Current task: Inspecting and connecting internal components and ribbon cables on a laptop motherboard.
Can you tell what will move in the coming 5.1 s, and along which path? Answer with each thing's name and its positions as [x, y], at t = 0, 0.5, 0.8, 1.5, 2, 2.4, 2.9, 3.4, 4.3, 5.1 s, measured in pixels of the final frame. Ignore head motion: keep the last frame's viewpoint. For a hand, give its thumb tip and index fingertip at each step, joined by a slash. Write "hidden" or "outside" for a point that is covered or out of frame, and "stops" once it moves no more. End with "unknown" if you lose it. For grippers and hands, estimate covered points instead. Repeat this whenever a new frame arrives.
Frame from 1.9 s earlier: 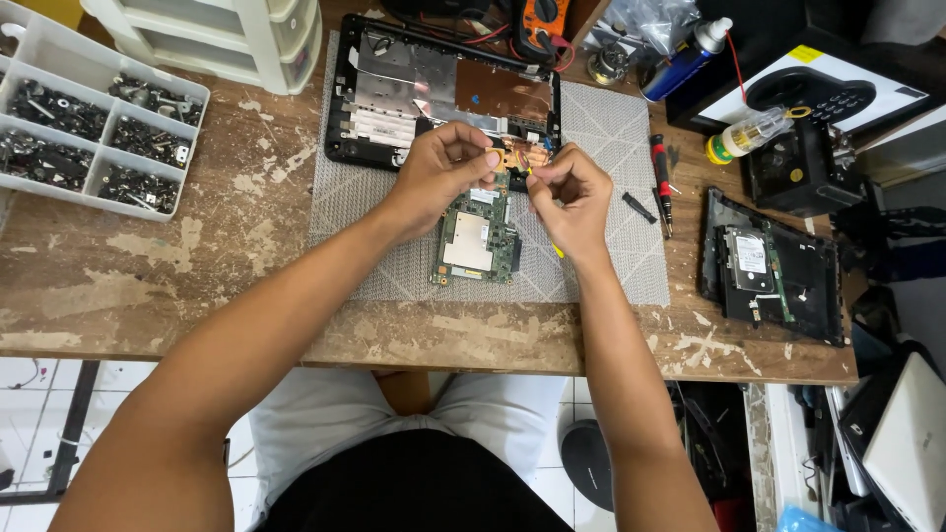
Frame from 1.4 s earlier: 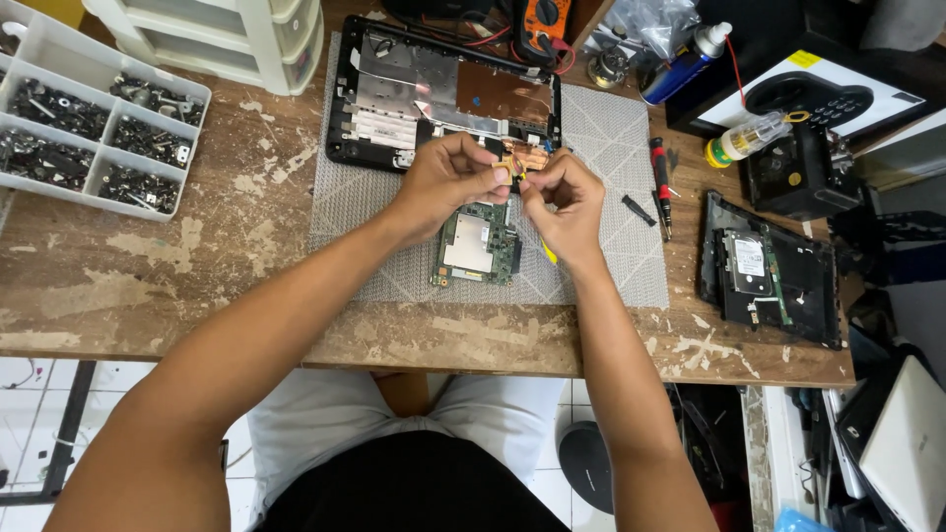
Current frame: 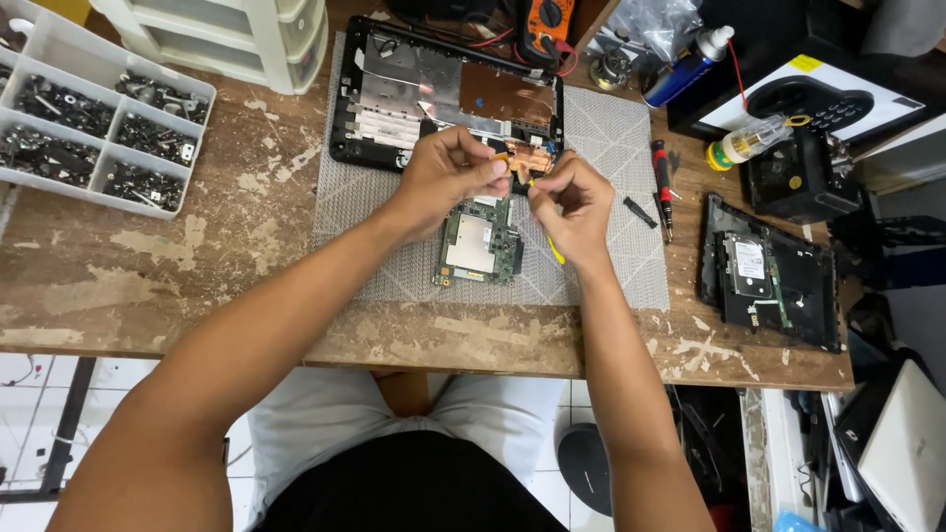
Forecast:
small yellow-orange ribbon cable: [510, 161] [507, 161] [519, 188] [500, 156] [511, 169] [512, 168] [510, 166] [509, 164] [500, 158] [511, 169]
left hand: [502, 168]/[495, 157] [501, 168]/[494, 155] [517, 196]/[512, 182] [501, 162]/[496, 147] [507, 184]/[496, 149] [507, 177]/[493, 144] [505, 177]/[490, 143] [506, 174]/[491, 145] [497, 164]/[501, 144] [506, 180]/[506, 162]

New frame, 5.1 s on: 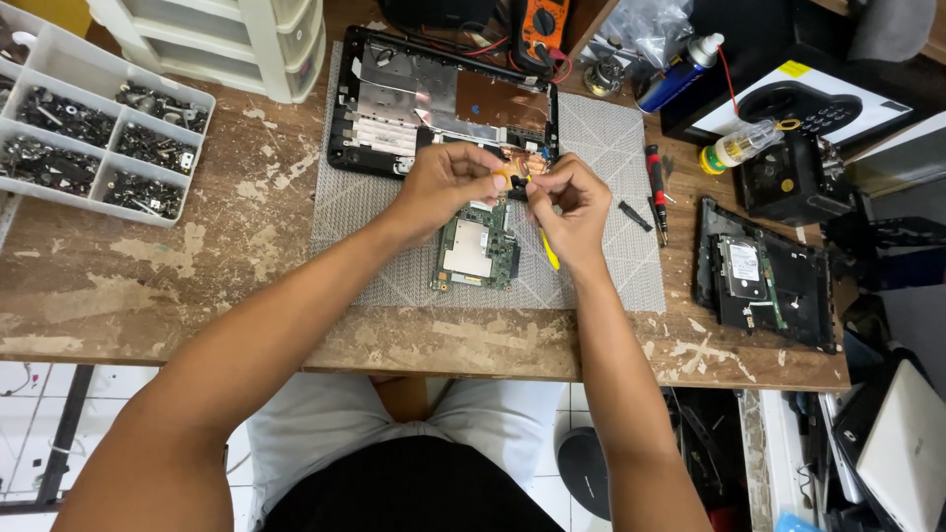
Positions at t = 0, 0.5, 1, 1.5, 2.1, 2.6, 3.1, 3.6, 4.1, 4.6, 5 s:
left hand: [502, 185]/[502, 167] [503, 198]/[506, 179] [496, 177]/[495, 156] [498, 173]/[485, 160] [495, 177]/[474, 166] [500, 186]/[488, 164] [497, 171]/[499, 149] [502, 176]/[495, 159] [495, 165]/[486, 155] [503, 177]/[494, 161] [500, 177]/[497, 154]

